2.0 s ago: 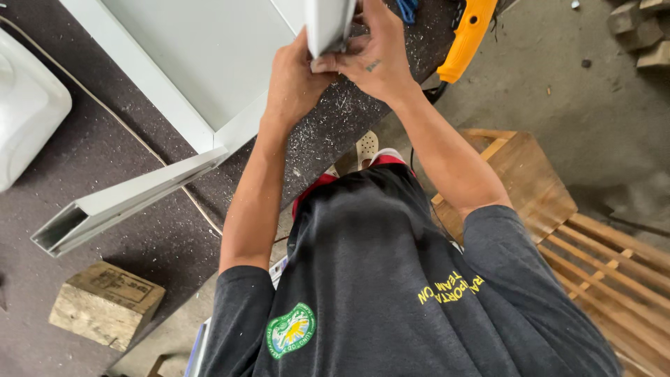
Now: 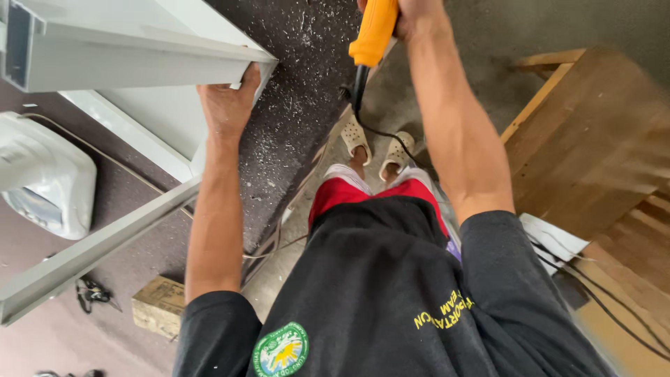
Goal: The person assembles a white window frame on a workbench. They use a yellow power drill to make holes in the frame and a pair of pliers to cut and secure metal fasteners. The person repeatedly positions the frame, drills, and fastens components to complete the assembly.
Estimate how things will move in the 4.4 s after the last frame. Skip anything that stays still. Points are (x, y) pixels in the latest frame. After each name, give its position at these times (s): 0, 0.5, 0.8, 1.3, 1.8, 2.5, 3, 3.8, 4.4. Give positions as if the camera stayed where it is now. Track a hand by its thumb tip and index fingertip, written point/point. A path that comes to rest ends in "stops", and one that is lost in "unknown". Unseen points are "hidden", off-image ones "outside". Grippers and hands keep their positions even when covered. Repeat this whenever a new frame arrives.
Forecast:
yellow power drill: hidden (394, 142) (364, 150) (357, 150) (357, 148) (356, 152) (357, 155) (355, 158) (359, 152)
white rectangular aluminium tube: (131, 58) (143, 59) (141, 58) (136, 57) (129, 63) (128, 93) (130, 113) (133, 115) (146, 90)

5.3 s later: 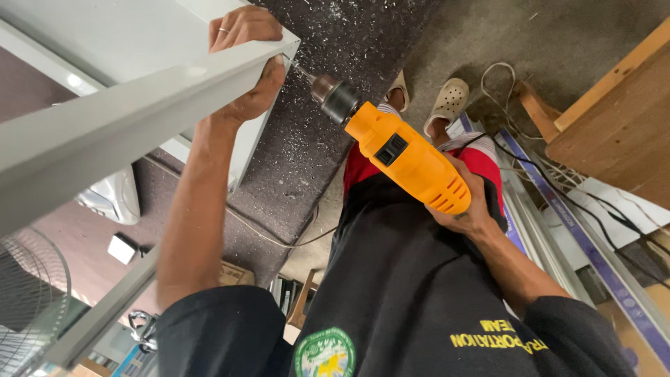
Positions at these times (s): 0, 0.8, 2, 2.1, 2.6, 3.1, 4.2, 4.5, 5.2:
yellow power drill: (404, 157) (415, 165) (413, 161) (413, 160) (411, 164) (409, 165) (509, 128) outside outside
white rectangular aluminium tube: (131, 117) (135, 169) (138, 171) (138, 171) (144, 169) (143, 168) (166, 126) (225, 113) (305, 134)
left hand: (276, 53)/(275, 36) (282, 71)/(278, 49) (283, 69)/(278, 50) (283, 69)/(279, 51) (286, 79)/(280, 61) (290, 86)/(281, 62) (272, 66)/(275, 50) (271, 77)/(272, 57) (283, 89)/(277, 52)
right hand: (424, 192)/(438, 157) (431, 198)/(448, 161) (439, 193)/(445, 156) (440, 195)/(445, 155) (444, 198)/(445, 157) (438, 204)/(445, 158) (496, 207)/(512, 162) (505, 37)/outside outside

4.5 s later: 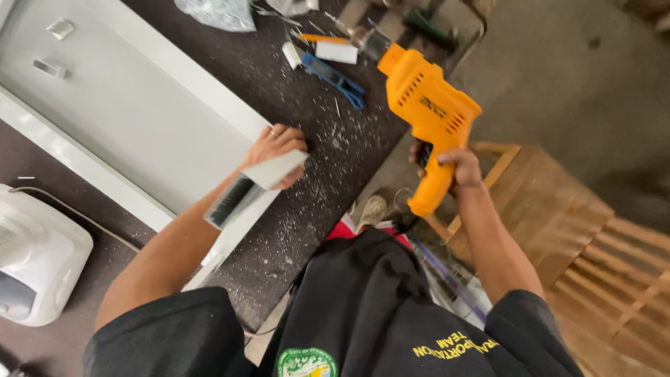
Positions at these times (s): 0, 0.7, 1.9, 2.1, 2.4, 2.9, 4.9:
yellow power drill: (429, 107) (388, 42) (414, 39) stops
white rectangular aluminium tube: (256, 183) (321, 202) (325, 176) (298, 185) (242, 158) (212, 155) (284, 208)
small metal rivet: hidden hidden outside (325, 95) (321, 157) (318, 157) hidden
left hand: (297, 164)/(302, 152) (307, 172)/(307, 149) (296, 171)/(303, 145) (293, 157)/(308, 138) (304, 153)/(309, 143) (307, 154)/(308, 145) (307, 160)/(311, 145)
right hand: (444, 160)/(420, 135) (409, 82)/(446, 60) outside (326, 109)/(327, 112) (327, 162)/(329, 165) (321, 159)/(325, 161) outside

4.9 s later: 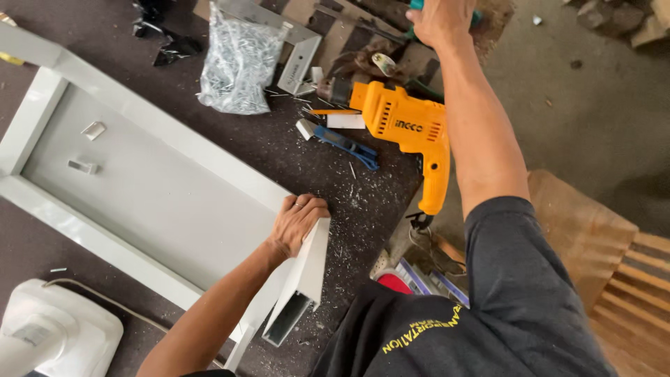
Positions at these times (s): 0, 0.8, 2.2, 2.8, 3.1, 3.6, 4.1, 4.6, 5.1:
white rectangular aluminium tube: (301, 281) (275, 191) (332, 162) (364, 162) (363, 149) (326, 164) (301, 164) (293, 189) (296, 181)
rivet pliers with teal handles: (419, 23) (409, 291) (358, 329) (338, 328) (344, 309) (341, 347) (338, 320) (349, 350) (338, 322)
left hand: (324, 231)/(328, 215) (340, 211)/(340, 201) (346, 204)/(345, 198) (352, 208)/(346, 178) (344, 200)/(338, 174) (338, 206)/(336, 197) (333, 204)/(326, 201) (333, 219)/(335, 212) (335, 217)/(334, 210)
right hand: (414, 9)/outside (427, 280)/(399, 289) (380, 276)/(334, 277) (373, 285)/(335, 288) (367, 298)/(350, 302) (346, 312)/(304, 313) (328, 308)/(313, 325) (359, 323)/(306, 321) (329, 307)/(313, 325)

